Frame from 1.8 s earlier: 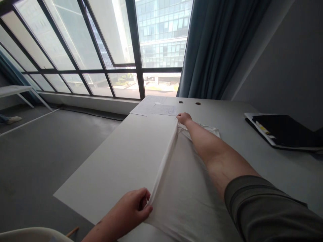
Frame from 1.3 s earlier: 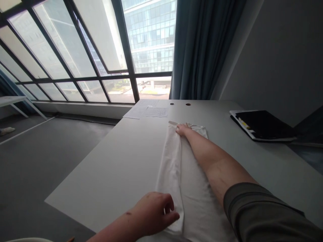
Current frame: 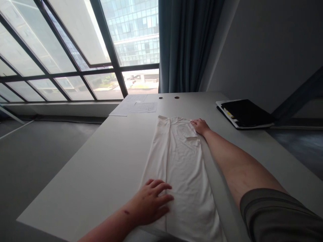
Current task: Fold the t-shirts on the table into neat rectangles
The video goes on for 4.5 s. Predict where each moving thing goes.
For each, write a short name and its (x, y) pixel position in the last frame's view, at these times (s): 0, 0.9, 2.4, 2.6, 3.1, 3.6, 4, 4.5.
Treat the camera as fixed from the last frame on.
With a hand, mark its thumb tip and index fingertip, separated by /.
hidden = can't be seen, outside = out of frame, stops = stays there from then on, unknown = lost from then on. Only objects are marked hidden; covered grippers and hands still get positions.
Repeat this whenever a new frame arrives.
white t-shirt: (179, 165) (172, 162) (166, 158) (167, 158) (168, 159) (169, 163) (169, 165) (170, 159)
left hand: (170, 212)/(175, 201) (190, 229)/(192, 230) (167, 218)/(166, 208) (160, 219)/(165, 212) (161, 203)/(165, 202) (137, 210)/(148, 210) (146, 200)/(149, 200) (150, 166)/(151, 165)
right hand: (193, 123)/(192, 122) (187, 115)/(185, 117) (181, 198)/(173, 183) (185, 237)/(173, 212) (184, 209)/(171, 200) (186, 229)/(176, 220) (185, 206)/(181, 202) (187, 173)/(185, 168)

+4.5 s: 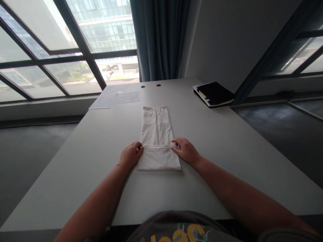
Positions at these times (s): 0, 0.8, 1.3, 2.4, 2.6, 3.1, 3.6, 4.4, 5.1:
left hand: (142, 149)/(142, 148) (142, 151)/(146, 148) (141, 148)/(143, 149) (147, 113)/(147, 109) (147, 111)/(147, 107) (142, 110)/(142, 109) (142, 132)/(146, 131) (144, 130)/(146, 130) (145, 121)/(144, 116)
right hand: (173, 148)/(172, 144) (173, 150)/(172, 151) (174, 148)/(174, 149) (165, 112)/(164, 110) (165, 111)/(164, 107) (168, 110)/(167, 109) (174, 126)/(168, 127) (173, 127)/(168, 129) (166, 124)/(168, 116)

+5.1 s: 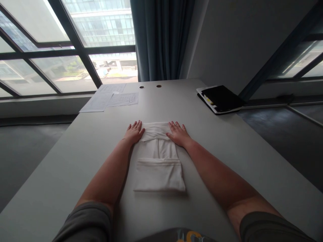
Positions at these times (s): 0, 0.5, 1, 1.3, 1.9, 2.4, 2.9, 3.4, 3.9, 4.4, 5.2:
white t-shirt: (158, 157) (158, 158) (158, 158) (159, 163) (161, 173) (161, 169) (162, 166) (160, 184) (160, 182) (162, 183) (179, 160)
left hand: (143, 129)/(141, 122) (143, 195)/(145, 185) (134, 180)/(143, 173) (138, 183)/(142, 180) (137, 154)/(138, 160) (150, 152)/(150, 143) (151, 156)/(153, 149) (157, 162)/(155, 160) (153, 157)/(152, 158) (155, 160)/(155, 154) (153, 157)/(154, 157)
right hand: (167, 133)/(169, 123) (176, 200)/(169, 191) (181, 177)/(171, 177) (181, 185)/(175, 184) (178, 153)/(177, 160) (171, 152)/(167, 143) (168, 153)/(167, 144) (167, 164)/(162, 157) (171, 170)/(169, 148) (171, 159)/(166, 154) (184, 147)/(172, 141)

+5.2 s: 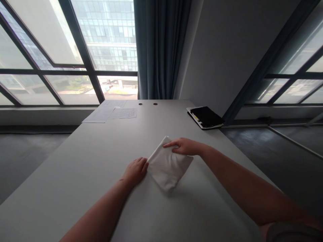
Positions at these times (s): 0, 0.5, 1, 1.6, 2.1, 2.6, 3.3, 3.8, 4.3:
white t-shirt: (169, 165) (184, 111) (209, 113) stops
left hand: (147, 163)/(148, 164) (147, 164)/(149, 164) (148, 162)/(149, 164) (148, 162)/(149, 164) (147, 163)/(149, 164) (146, 164)/(149, 164) (146, 162)/(149, 162) (147, 148)/(144, 141) (135, 164)/(130, 155)
right hand: (173, 153)/(164, 148) (191, 103)/(188, 97) (209, 117)/(211, 114) (204, 128)/(208, 123) (199, 129)/(203, 123) (204, 129)/(205, 124) (197, 135)/(198, 130) (172, 151)/(175, 143) (163, 167)/(165, 154)

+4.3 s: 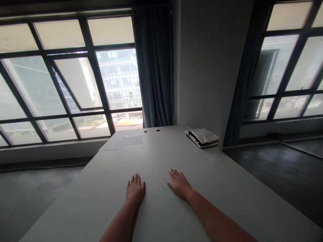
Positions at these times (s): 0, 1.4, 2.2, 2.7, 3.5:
left hand: (143, 183)/(138, 175) (142, 186)/(139, 178) (147, 187)/(141, 178) (156, 173)/(152, 166) (141, 170)/(137, 166)
right hand: (168, 183)/(169, 172) (169, 183)/(169, 173) (169, 183)/(169, 174) (171, 181)/(169, 172) (177, 179)/(175, 172)

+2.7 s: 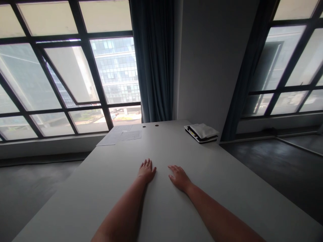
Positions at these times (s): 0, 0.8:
left hand: (155, 167)/(150, 161) (140, 165)/(136, 161)

